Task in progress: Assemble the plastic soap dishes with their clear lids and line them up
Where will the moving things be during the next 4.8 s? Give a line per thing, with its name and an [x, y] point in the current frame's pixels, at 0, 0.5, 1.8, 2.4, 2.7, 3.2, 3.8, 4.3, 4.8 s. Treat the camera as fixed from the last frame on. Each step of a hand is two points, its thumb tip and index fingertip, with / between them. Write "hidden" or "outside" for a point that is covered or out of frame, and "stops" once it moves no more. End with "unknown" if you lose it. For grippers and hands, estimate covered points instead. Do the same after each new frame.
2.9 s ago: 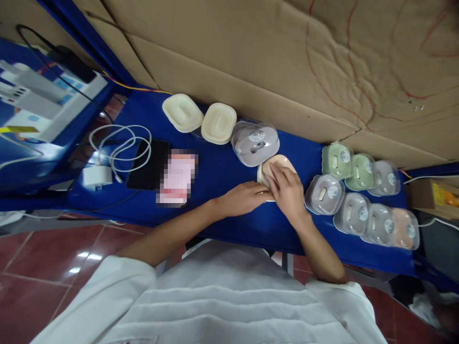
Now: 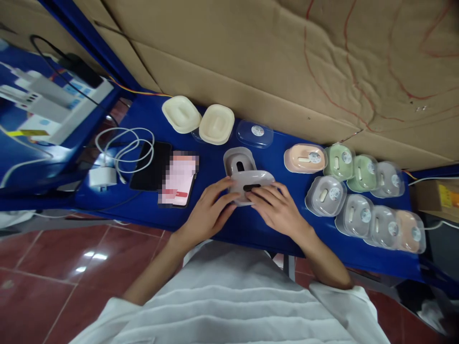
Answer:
gray soap dish tray: [253, 186] [281, 173] [272, 172] [272, 170] [245, 181] [244, 185] [261, 191] [262, 186] [268, 182]
cream soap dish base: [217, 124] [217, 124] [235, 162] [234, 191] [233, 198] [243, 194] hidden hidden hidden
gray soap dish tray: [239, 164] [251, 171] [246, 137] [246, 137] [246, 137] [246, 137] [246, 137] [243, 142] [232, 163]
left hand: [233, 205]/[243, 193] [240, 191]/[240, 187] [220, 188]/[224, 182] [226, 213]/[229, 209] [234, 207]/[227, 185] [235, 205]/[240, 184] [249, 193]/[257, 183] [238, 163]/[241, 158] [247, 144]/[252, 134]
right hand: [257, 203]/[245, 195] [278, 184]/[279, 171] [272, 185]/[270, 175] [272, 181]/[271, 172] [256, 195]/[247, 191] [254, 201]/[239, 198] [255, 206]/[256, 194] [260, 195]/[258, 188] [265, 189]/[264, 183]

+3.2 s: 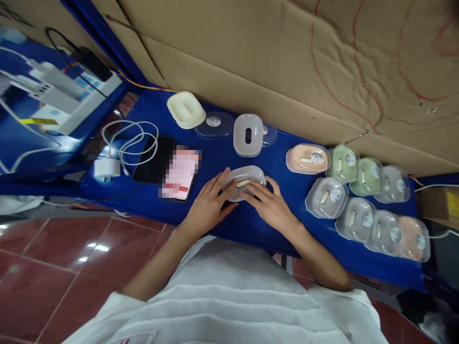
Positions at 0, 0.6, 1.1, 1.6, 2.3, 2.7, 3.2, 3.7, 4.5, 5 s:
gray soap dish tray: [244, 183] [260, 188] [262, 184] [268, 180] [270, 172] [263, 177] [260, 175] [277, 166] [276, 144] [276, 144]
clear soap dish lid: [268, 135] [268, 135] [268, 135] [263, 134] [269, 168] [263, 174] [260, 173] [278, 163] [277, 142] [277, 142]
gray soap dish tray: [248, 135] [248, 135] [244, 139] [233, 159] [233, 159] [233, 159] [233, 159] [241, 190] [262, 182] [275, 180]
cream soap dish base: [186, 109] [186, 109] [186, 109] [186, 109] [186, 109] [186, 109] [186, 109] [186, 109] [186, 109] [204, 111]
left hand: [234, 202]/[240, 182] [249, 191]/[257, 181] [239, 160]/[242, 156] [249, 142]/[255, 132] [266, 175]/[276, 163] [261, 192]/[270, 180] [250, 187]/[255, 171] [238, 204]/[234, 203] [219, 140]/[227, 126] [207, 130]/[206, 125]
right hand: [254, 199]/[238, 195] [255, 204]/[256, 193] [260, 194]/[258, 187] [266, 187]/[265, 182] [292, 183]/[288, 169] [269, 192]/[266, 167] [267, 189]/[266, 167] [277, 182]/[278, 172] [254, 199]/[248, 187] [263, 188]/[263, 176]

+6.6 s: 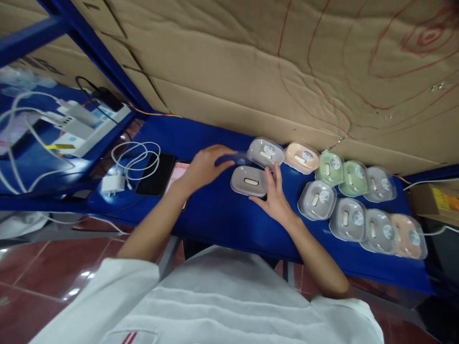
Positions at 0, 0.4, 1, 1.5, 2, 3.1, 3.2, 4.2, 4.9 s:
gray soap dish tray: [266, 153] [266, 153] [266, 153] [266, 153] [266, 153] [266, 153] [266, 153] [261, 152] [249, 155]
clear soap dish lid: [267, 151] [267, 151] [267, 151] [267, 151] [267, 151] [267, 151] [267, 151] [263, 149] [252, 142]
gray soap dish tray: [250, 181] [250, 179] [250, 176] [248, 177] [248, 177] [248, 179] [248, 179] [226, 158] [213, 143]
cream soap dish base: hidden hidden hidden hidden hidden hidden hidden [227, 169] [217, 152]
clear soap dish lid: [233, 159] [247, 171] [247, 171] [246, 172] [246, 172] [246, 174] [245, 174] [224, 155] [211, 140]
left hand: [234, 162]/[236, 153] [243, 186]/[249, 180] [246, 187]/[251, 180] [248, 195]/[253, 164] [247, 193]/[247, 159] [245, 195]/[245, 159] [244, 196]/[246, 159] [224, 169]/[227, 149] [210, 145]/[206, 132]
right hand: [251, 196]/[266, 168] [253, 196]/[260, 169] [254, 191]/[256, 168] [255, 192]/[251, 173] [254, 193]/[256, 170] [255, 193]/[252, 175] [255, 194]/[251, 176] [264, 164]/[266, 148] [249, 173]/[251, 159]

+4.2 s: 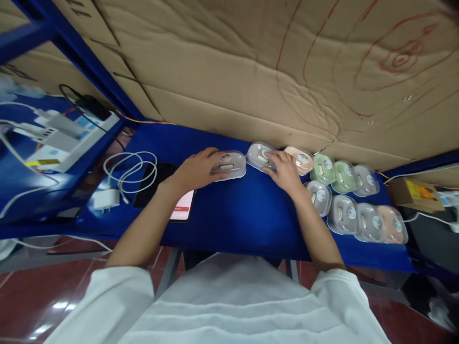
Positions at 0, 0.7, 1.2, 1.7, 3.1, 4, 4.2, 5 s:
peach soap dish tray: [299, 160] [299, 160] [299, 160] [299, 160] [288, 168] [286, 165] [281, 161] [273, 154]
clear soap dish lid: [301, 158] [301, 158] [301, 158] [301, 158] [294, 167] [300, 161] stops
gray soap dish tray: [262, 158] [255, 163] [264, 179] stops
clear soap dish lid: [263, 155] [254, 151] stops
gray soap dish tray: [227, 165] [212, 151] [224, 163] [224, 166] [227, 173] stops
cream soap dish base: [228, 176] [217, 159] [227, 171] hidden [227, 190] [228, 191] [231, 189] [234, 188]
clear soap dish lid: [227, 162] [212, 148] [224, 157] [218, 154] stops
gray soap dish tray: [319, 198] [319, 198] [319, 198] [319, 198] [319, 198] [319, 198] [319, 198] [271, 219]
clear soap dish lid: [321, 196] [321, 196] [321, 196] [321, 196] [321, 196] [321, 196] [321, 196] [275, 219]
left hand: [226, 176]/[227, 156] [211, 153]/[205, 140] [222, 160]/[220, 150] [217, 155]/[215, 148] [244, 216]/[249, 204] [240, 211]/[245, 205] [242, 210]/[247, 203] [261, 221]/[267, 208]
right hand: [263, 168]/[264, 153] [250, 178]/[251, 164] [246, 176]/[241, 156] [227, 189]/[223, 174] [292, 171]/[292, 160] [288, 174]/[287, 167] [289, 170]/[285, 161] [271, 240]/[284, 216]

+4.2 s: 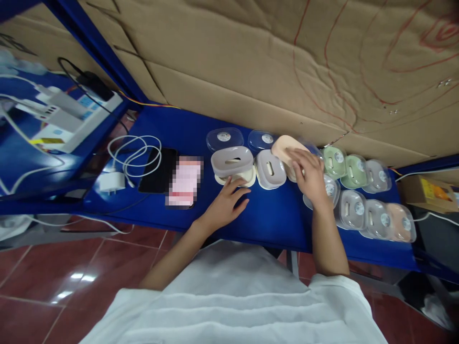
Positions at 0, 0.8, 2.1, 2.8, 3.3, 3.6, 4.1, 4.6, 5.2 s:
peach soap dish tray: [290, 151] [282, 143] stops
cream soap dish base: [236, 178] [246, 175] stops
gray soap dish tray: [331, 191] [278, 210] [289, 156] [305, 165] [348, 192] stops
cream soap dish base: hidden [266, 210] [250, 203] [241, 129] [263, 132] stops
clear soap dish lid: [332, 189] [281, 210] [294, 156] [310, 153] [310, 153] [310, 153] hidden hidden hidden
gray soap dish tray: [351, 209] [351, 209] [351, 209] [351, 209] [337, 210] [295, 225] [258, 209] [273, 170] [292, 140]
cream soap dish base: hidden hidden hidden hidden hidden hidden [257, 225] [263, 189] [261, 157]
clear soap dish lid: [352, 207] [352, 207] [352, 207] [352, 207] [339, 208] [296, 223] [295, 147] hidden hidden
left hand: [247, 199]/[252, 193] [266, 212]/[272, 199] [259, 216]/[248, 190] [239, 136]/[224, 116] [260, 177]/[263, 158] [280, 241]/[273, 198] [250, 215]/[238, 186] [267, 193]/[250, 161] [261, 166]/[252, 146]
right hand: [298, 161]/[294, 152] [276, 230]/[291, 208] [291, 182]/[288, 169] [285, 184]/[289, 163] [328, 214]/[343, 205] [297, 241]/[308, 221] [282, 181]/[282, 157] [300, 170]/[288, 170] [308, 159]/[304, 147]

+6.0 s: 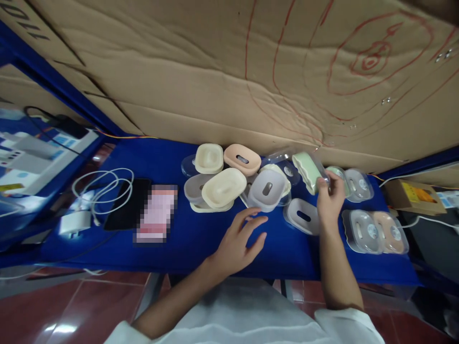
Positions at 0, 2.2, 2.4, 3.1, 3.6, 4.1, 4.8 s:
green soap dish tray: [308, 170] [276, 159] stops
cream soap dish base: [303, 175] [239, 183] stops
gray soap dish tray: [363, 231] [363, 231] [363, 231] [355, 240] [258, 250] [253, 238] [272, 215]
clear soap dish lid: [364, 229] [364, 229] [364, 229] [357, 238] [268, 234] [273, 213] [273, 213]
left hand: [262, 233]/[270, 219] [246, 227]/[254, 213] [242, 263]/[252, 257] [268, 277]/[276, 273] [257, 273]/[263, 245] [242, 258]/[248, 248] [223, 257]/[229, 254]

